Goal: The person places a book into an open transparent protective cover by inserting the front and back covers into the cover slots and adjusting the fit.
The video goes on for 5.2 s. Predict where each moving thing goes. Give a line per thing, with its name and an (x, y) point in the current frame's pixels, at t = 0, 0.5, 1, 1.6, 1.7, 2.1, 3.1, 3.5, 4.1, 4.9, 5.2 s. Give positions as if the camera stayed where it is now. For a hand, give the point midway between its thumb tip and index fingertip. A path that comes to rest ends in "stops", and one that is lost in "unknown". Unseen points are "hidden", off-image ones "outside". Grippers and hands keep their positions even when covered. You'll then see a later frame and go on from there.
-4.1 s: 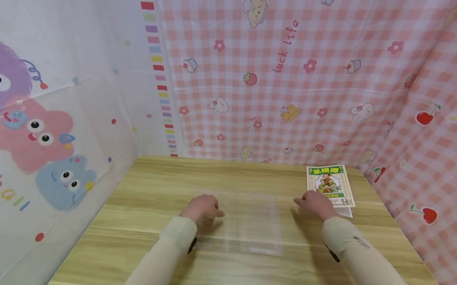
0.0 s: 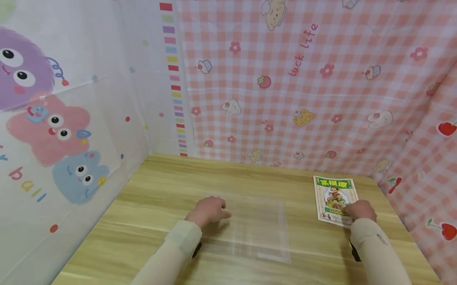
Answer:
green and cream illustrated book: hidden (338, 199) (338, 192) (334, 189) (333, 190) (326, 191) (277, 209) (266, 218) (265, 223) stops

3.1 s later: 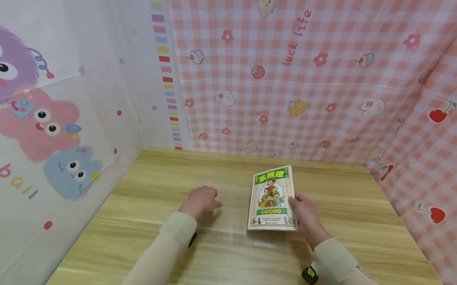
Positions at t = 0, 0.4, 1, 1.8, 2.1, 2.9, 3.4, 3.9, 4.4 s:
green and cream illustrated book: (272, 199) (262, 209) (260, 213) (262, 215) stops
right hand: (286, 192) (274, 199) (274, 204) (274, 210) (276, 206) (273, 196) (267, 192) (261, 189) (255, 189)

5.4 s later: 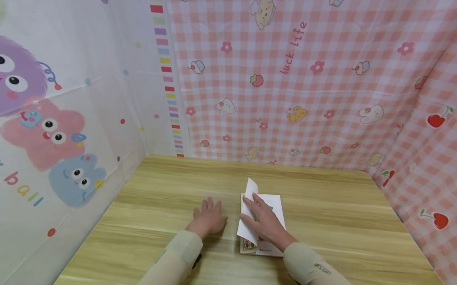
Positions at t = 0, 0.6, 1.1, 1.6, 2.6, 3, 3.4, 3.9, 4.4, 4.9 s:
transparent plastic book cover: (232, 226) (232, 226) (232, 226) (232, 226) (223, 234) (222, 234) (216, 238) stops
right hand: (240, 202) (234, 207) (229, 213) (230, 215) (229, 217) (228, 217) (224, 217) (227, 215) stops

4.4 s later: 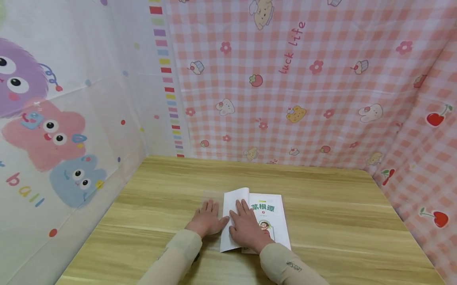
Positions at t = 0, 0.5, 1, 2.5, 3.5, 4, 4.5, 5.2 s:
transparent plastic book cover: (214, 239) (213, 239) (211, 239) (210, 198) (209, 197) hidden hidden hidden

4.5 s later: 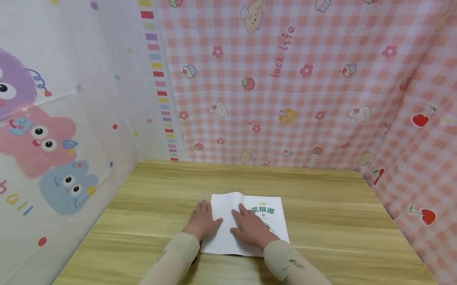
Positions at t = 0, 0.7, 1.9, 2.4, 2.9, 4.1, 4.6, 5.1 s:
right hand: (231, 215) (230, 219) (225, 223) (231, 223) (230, 224) (228, 223) (238, 217) (262, 217)

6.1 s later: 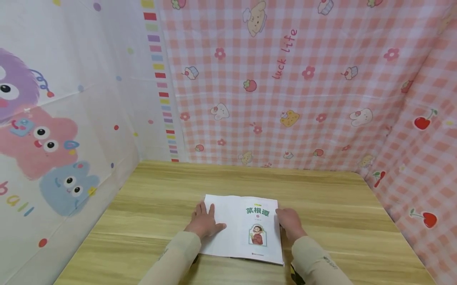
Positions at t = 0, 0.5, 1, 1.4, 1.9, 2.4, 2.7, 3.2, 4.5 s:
green and cream illustrated book: (240, 227) (239, 225) (239, 223) (240, 222) (240, 221) (239, 221) (239, 221) (237, 220) (233, 219)
right hand: (277, 208) (268, 201) (262, 193) (260, 190) (258, 187) (256, 187) (254, 187) (249, 188) (252, 193)

